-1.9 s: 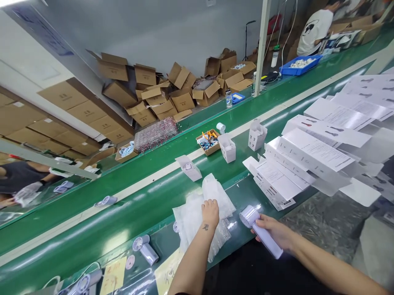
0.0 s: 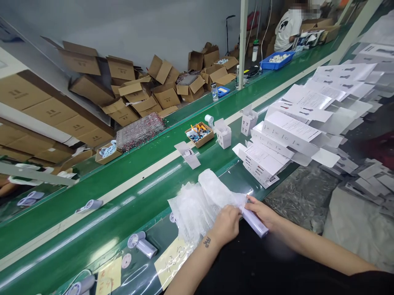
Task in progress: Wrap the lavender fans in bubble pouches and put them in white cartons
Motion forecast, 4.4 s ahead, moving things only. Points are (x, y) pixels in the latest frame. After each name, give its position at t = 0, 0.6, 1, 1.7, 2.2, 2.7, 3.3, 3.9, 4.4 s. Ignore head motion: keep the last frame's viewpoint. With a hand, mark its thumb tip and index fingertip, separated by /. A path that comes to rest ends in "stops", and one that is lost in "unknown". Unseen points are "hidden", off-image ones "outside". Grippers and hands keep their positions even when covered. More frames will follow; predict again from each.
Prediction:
lavender handheld fan: (252, 219) (249, 208) (249, 196) (206, 199) (219, 190) (223, 187) (234, 185) (195, 161) (171, 164)
bubble pouch: (220, 191) (247, 206) (248, 195) (204, 198) (217, 189) (221, 187) (233, 183) (194, 161) (171, 164)
white carton: (255, 166) (255, 166) (255, 166) (236, 156) (235, 192) (237, 188) (241, 189) (192, 159) (167, 168)
left hand: (239, 217)/(244, 216) (240, 208)/(240, 210) (244, 208)/(235, 187) (188, 196)/(187, 196) (208, 192)/(202, 188) (208, 184)/(203, 185) (239, 190)/(234, 184) (175, 222)/(175, 220) outside
right hand: (243, 206)/(243, 199) (257, 206)/(257, 208) (257, 188)/(255, 192) (233, 161)/(234, 159) (238, 204)/(229, 182) (237, 200)/(234, 181) (244, 199)/(237, 181) (201, 169)/(196, 154) (179, 170)/(174, 158)

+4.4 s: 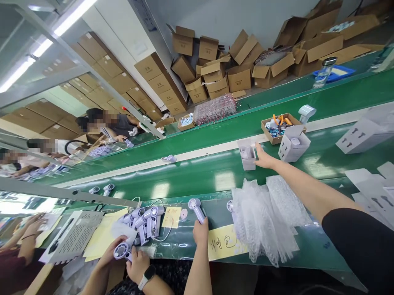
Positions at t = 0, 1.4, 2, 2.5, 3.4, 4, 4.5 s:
lavender handheld fan: (198, 211) (342, 256) (344, 263) (341, 263) (337, 232) (287, 199) (290, 201)
bubble pouch: hidden (332, 206) (331, 217) (359, 221) outside (333, 216) (338, 213)
white carton: (247, 156) (311, 143) stops
white carton: outside outside outside outside outside outside (315, 211)
left hand: (133, 224)/(132, 222) (339, 226)/(337, 229) (346, 249)/(349, 251) (372, 273)/(377, 277) outside (317, 206)/(299, 195) (335, 211)/(319, 203)
right hand: (254, 161)/(252, 147) (382, 249)/(364, 243) (387, 264)/(366, 251) (382, 263)/(378, 256) outside outside (358, 245)/(353, 224)

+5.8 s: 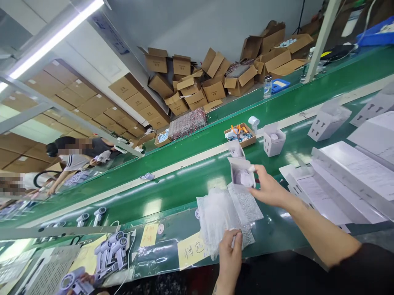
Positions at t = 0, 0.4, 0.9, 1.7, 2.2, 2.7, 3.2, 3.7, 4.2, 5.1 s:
lavender handheld fan: (245, 177) (205, 163) hidden hidden hidden hidden hidden hidden hidden hidden
lavender handheld fan: (198, 214) (198, 214) (198, 214) (198, 214) (198, 214) (198, 214) (198, 218) (178, 219) (243, 219) (272, 246)
bubble pouch: (245, 176) (205, 163) hidden hidden hidden hidden hidden hidden hidden hidden
bubble pouch: hidden hidden hidden hidden hidden hidden hidden hidden (232, 222) (249, 212)
white carton: (242, 173) (203, 165) (209, 169) stops
left hand: (239, 234)/(243, 235) (168, 247)/(174, 249) (166, 249)/(171, 253) (240, 254)/(243, 262) (234, 255)/(238, 262) (192, 242)/(192, 243) (193, 222)/(194, 220) (178, 222)/(179, 221) (234, 223)/(238, 224) (255, 227)/(256, 229)
right hand: (249, 188)/(247, 171) (212, 169)/(206, 160) (225, 182)/(223, 175) (251, 237)/(250, 238) (237, 225)/(236, 211) (254, 226)/(252, 219) (250, 244)/(243, 228) (252, 229)/(251, 221) (239, 213)/(236, 211) (268, 238)/(262, 229)

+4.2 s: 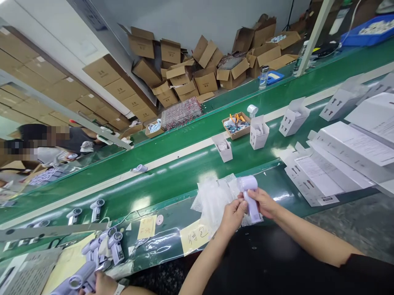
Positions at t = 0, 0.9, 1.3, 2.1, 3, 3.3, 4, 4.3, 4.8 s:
lavender handheld fan: (251, 197) (279, 218) (281, 219) (281, 213) (283, 212) (275, 200) (262, 202) (246, 194) (237, 185)
bubble pouch: (241, 201) (252, 192) (253, 180) (254, 181) (273, 208) (274, 200) (259, 201) (244, 193) (235, 184)
white carton: (308, 178) (308, 178) (308, 178) (308, 178) (308, 178) (308, 178) (297, 172) (268, 160) (265, 183)
left hand: (244, 201)/(247, 203) (261, 205)/(262, 207) (261, 199)/(263, 201) (261, 199)/(263, 199) (275, 203)/(275, 200) (265, 195)/(260, 188) (250, 188)/(247, 192) (233, 183)/(230, 185) (222, 177)/(218, 178)
right hand: (248, 191)/(244, 190) (278, 210)/(270, 204) (273, 210)/(269, 207) (275, 201)/(275, 200) (274, 200)/(276, 203) (287, 195)/(293, 199) (286, 161)/(286, 158) (268, 160)/(270, 161) (272, 195)/(263, 182)

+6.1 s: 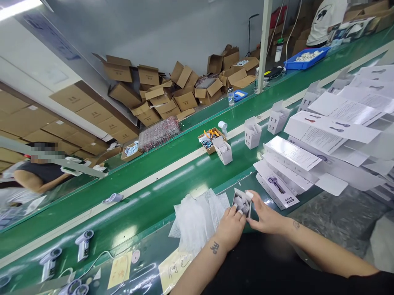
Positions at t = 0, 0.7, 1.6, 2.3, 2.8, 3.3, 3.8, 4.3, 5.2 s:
lavender handheld fan: (241, 205) hidden (199, 163) hidden hidden hidden hidden hidden hidden
lavender handheld fan: hidden hidden hidden (162, 238) (205, 221) (258, 201) (253, 209) (259, 221) (264, 239)
bubble pouch: (241, 204) hidden (198, 163) hidden hidden hidden hidden hidden hidden
bubble pouch: hidden hidden hidden hidden (222, 205) (229, 202) (231, 194) (230, 194) (239, 210)
white carton: (242, 204) hidden (209, 160) stops
left hand: (246, 223)/(247, 218) (209, 246)/(201, 226) (131, 264)/(123, 255) (181, 237)/(182, 240) unknown

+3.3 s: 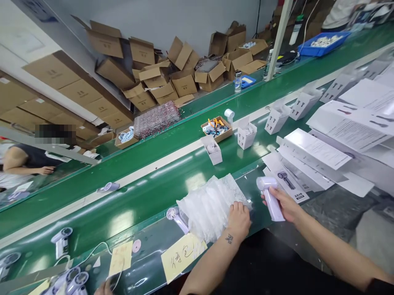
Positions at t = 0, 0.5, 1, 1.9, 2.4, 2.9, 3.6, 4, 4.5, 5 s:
lavender handheld fan: (271, 197) (267, 205) (274, 219) (279, 236) (277, 216) (256, 210) (231, 218) (234, 196) (252, 190) hidden
bubble pouch: (235, 195) (238, 188) (239, 188) (249, 205) (273, 212) (252, 210) (226, 212) (229, 191) (248, 186) hidden
white carton: (285, 178) (285, 178) (285, 178) (285, 178) (285, 178) (286, 178) (259, 180) (248, 186) (249, 188) (245, 188)
left hand: (251, 218)/(249, 212) (249, 202)/(249, 203) (247, 210)/(252, 212) (261, 226)/(264, 223) (263, 216)/(261, 214) (254, 207)/(249, 205) (220, 211)/(214, 206) (226, 195)/(221, 197) (258, 201)/(251, 188) (253, 203)/(255, 196)
right hand: (265, 190)/(264, 189) (264, 200)/(258, 200) (265, 210)/(261, 208) (271, 220)/(273, 220) (292, 214)/(295, 222) (253, 168)/(251, 165) (259, 171)/(250, 164) (257, 190)/(249, 183) (256, 193)/(248, 182) (249, 205)/(249, 181)

